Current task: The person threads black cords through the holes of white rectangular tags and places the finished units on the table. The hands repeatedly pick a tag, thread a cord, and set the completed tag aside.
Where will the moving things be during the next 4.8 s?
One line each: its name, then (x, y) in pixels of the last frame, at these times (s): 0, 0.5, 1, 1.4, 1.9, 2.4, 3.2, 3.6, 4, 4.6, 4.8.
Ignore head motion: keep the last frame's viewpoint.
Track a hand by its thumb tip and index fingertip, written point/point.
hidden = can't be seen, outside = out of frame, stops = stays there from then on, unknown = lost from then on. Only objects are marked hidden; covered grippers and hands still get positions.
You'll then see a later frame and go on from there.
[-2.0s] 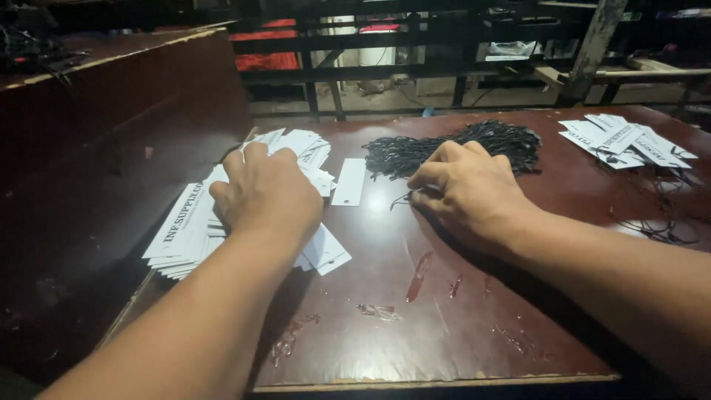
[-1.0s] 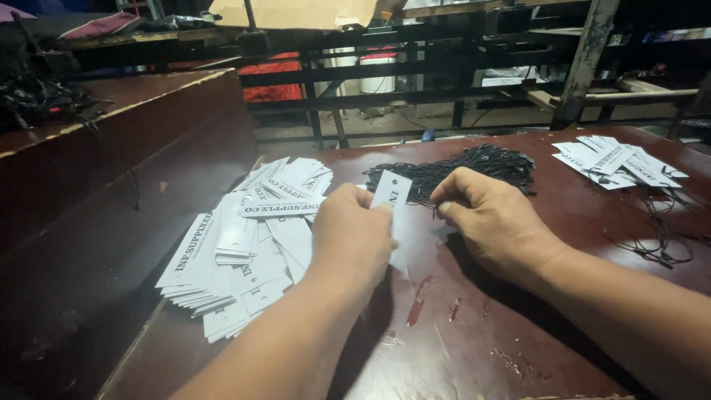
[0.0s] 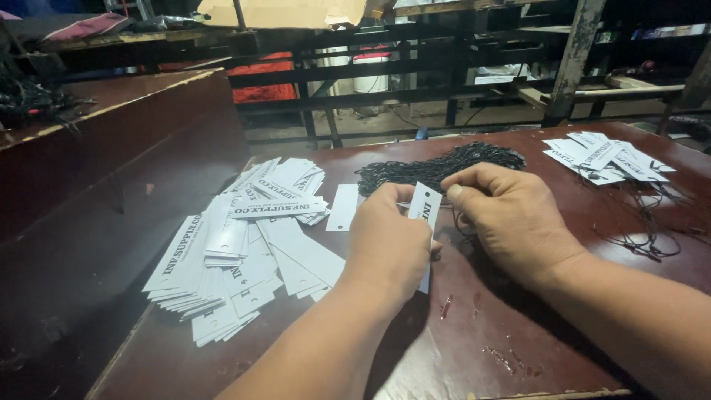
white printed tag: (423, 222) (408, 215) (457, 226) (427, 223) (467, 191) (399, 191) (433, 196) (432, 199) (469, 198) (471, 258) (503, 266)
black cord: (458, 222) (455, 239) (473, 224) (488, 212) (508, 197) (526, 189) (458, 245) (459, 237) hidden hidden hidden
left hand: (422, 236)/(420, 199) (404, 229)/(408, 191) (437, 217)/(445, 204) (446, 222)/(434, 202) (458, 225)/(476, 213) (401, 212)/(416, 202) (454, 210)/(439, 218) (443, 206)/(438, 219) (475, 208)/(471, 251) (477, 213)/(487, 209) (460, 216)/(459, 226)
right hand: (453, 196)/(442, 192) (485, 189)/(476, 169) (514, 189)/(525, 193) (527, 184)/(531, 177) (534, 184)/(536, 182) (577, 184)/(562, 179) (459, 234)/(447, 224) (465, 219)/(464, 236) (483, 207)/(479, 215) (484, 204)/(484, 217) (469, 216)/(471, 228)

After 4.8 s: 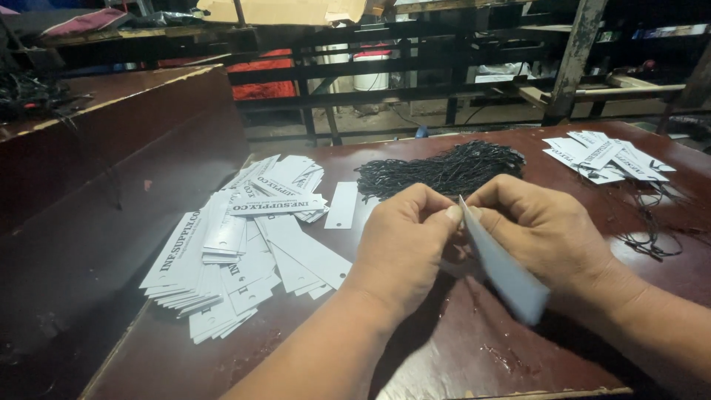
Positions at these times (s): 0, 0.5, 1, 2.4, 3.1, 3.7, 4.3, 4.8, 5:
white printed tag: (501, 261) (503, 269) (567, 236) hidden hidden hidden hidden hidden hidden
black cord: hidden hidden (425, 208) (425, 208) (425, 208) (425, 208) (425, 208) (455, 198) (456, 199)
left hand: (458, 211)/(458, 221) (443, 212)/(440, 223) (328, 191)/(343, 192) (382, 196)/(386, 201) (385, 230)/(378, 222) (432, 241)/(407, 206) (449, 240)/(428, 222) (417, 230)/(397, 229) (415, 230)/(397, 231)
right hand: (468, 212)/(469, 223) (460, 224)/(452, 227) (541, 206)/(531, 202) (557, 184)/(535, 171) (502, 212)/(495, 194) (529, 188)/(525, 183) (529, 187)/(524, 184) (523, 186)/(533, 189) (515, 183)/(523, 184)

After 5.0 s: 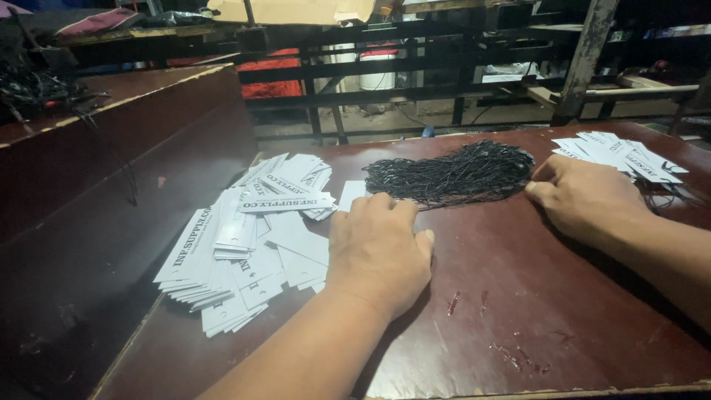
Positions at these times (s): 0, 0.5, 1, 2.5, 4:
black cord: (472, 200) (470, 200) (477, 199) (491, 212) (455, 209)
left hand: (426, 230)/(408, 231) (426, 232)/(410, 230) (426, 230)/(419, 218) (459, 202)/(440, 223) (309, 205)/(292, 193)
right hand: (527, 184)/(535, 185) (536, 189)/(545, 193) (540, 171)/(543, 176) (522, 197)/(514, 168) (494, 198)/(494, 211)

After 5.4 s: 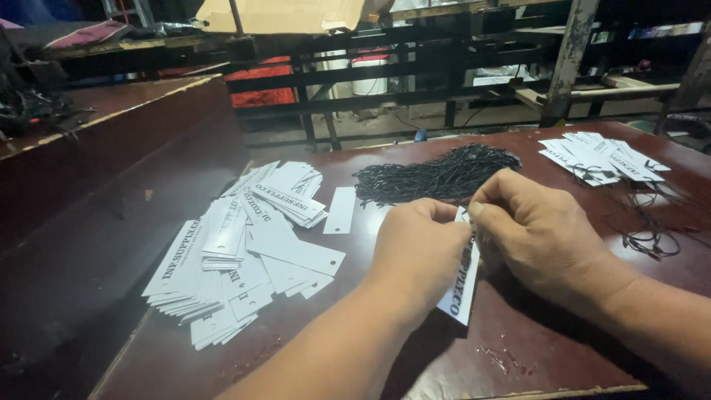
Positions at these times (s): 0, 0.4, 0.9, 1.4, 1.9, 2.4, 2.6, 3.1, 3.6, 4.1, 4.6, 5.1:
white printed tag: (463, 270) (461, 268) (460, 261) (457, 262) (458, 262) (457, 261) (457, 261) (456, 262) (455, 256) (458, 260) (456, 261) (460, 265)
black cord: hidden hidden (486, 222) (485, 213) (490, 210) (492, 210) (492, 211) (490, 213) (487, 214) (465, 216) (465, 214) hidden
left hand: (466, 228)/(467, 222) (463, 229)/(466, 226) (453, 234)/(466, 217) (446, 235)/(463, 216) (444, 235)/(461, 216) (440, 237)/(457, 211) (440, 237)/(453, 208) (442, 236)/(452, 208) (436, 232)/(455, 209) (452, 223)/(455, 203) (458, 232)/(476, 214) (458, 206)/(469, 223)
right hand: (480, 208)/(479, 223) (470, 222)/(471, 228) (490, 194)/(486, 209) (494, 196)/(481, 198) (497, 185)/(495, 198) (497, 185)/(498, 198) (496, 187)/(499, 202) (497, 193)/(498, 203) (494, 193)/(491, 209) (476, 216)/(471, 230) (481, 216)/(477, 234) (475, 221)/(472, 233)

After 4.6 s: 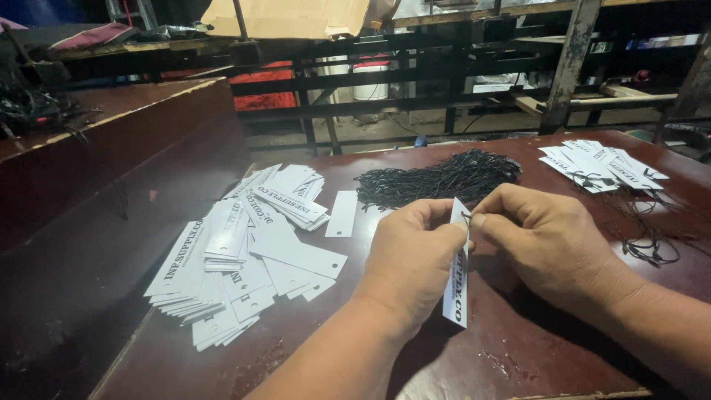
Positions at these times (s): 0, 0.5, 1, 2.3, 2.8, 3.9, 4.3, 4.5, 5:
white printed tag: (458, 266) (462, 270) (486, 266) (504, 249) (530, 241) (546, 276) (546, 275) (547, 274) (554, 266)
black cord: (467, 219) hidden hidden (453, 217) (446, 213) (443, 250) stops
left hand: (461, 236)/(478, 219) (460, 211)/(470, 227) (455, 228)/(455, 241) (427, 212)/(438, 229) (361, 210)/(380, 217) (357, 212)/(379, 225) (363, 210)/(383, 226) (365, 210)/(383, 228) (354, 210)/(373, 220)
right hand: (483, 221)/(478, 239) (476, 226)/(474, 238) (461, 250)/(492, 255) (500, 254)/(479, 210) (548, 237)/(525, 211) (559, 255)/(538, 245) (559, 256)/(539, 243) (558, 255)/(539, 246) (569, 253)/(550, 232)

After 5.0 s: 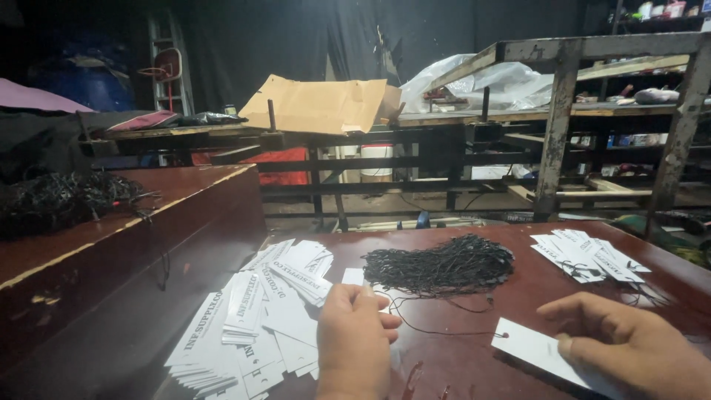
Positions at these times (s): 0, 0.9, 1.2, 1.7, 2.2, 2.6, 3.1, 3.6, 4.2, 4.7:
white printed tag: (547, 356) (611, 246) hidden hidden hidden hidden hidden hidden hidden hidden
black cord: (442, 332) (538, 320) hidden hidden hidden hidden hidden hidden hidden hidden
black cord: (442, 299) (442, 299) (442, 299) (442, 299) (442, 299) (453, 301) (457, 303) (401, 301) (473, 292) (447, 323)
left hand: (362, 293)/(378, 303) (485, 344)/(466, 338) (465, 336)/(461, 332) (364, 305)/(358, 288) (390, 315)/(382, 305) (392, 315)/(386, 306) (396, 316)/(390, 308) (485, 311)/(486, 303) (389, 284)/(396, 291) (449, 326)/(450, 316)
right hand: (559, 343)/(540, 321) (615, 225)/(582, 221) (572, 254)/(535, 244) (494, 306)/(484, 292) (494, 314)/(486, 317) (500, 307)/(511, 317) (506, 306)/(532, 319) (509, 300)/(506, 293) (556, 278)/(550, 275) (455, 340)/(447, 325)

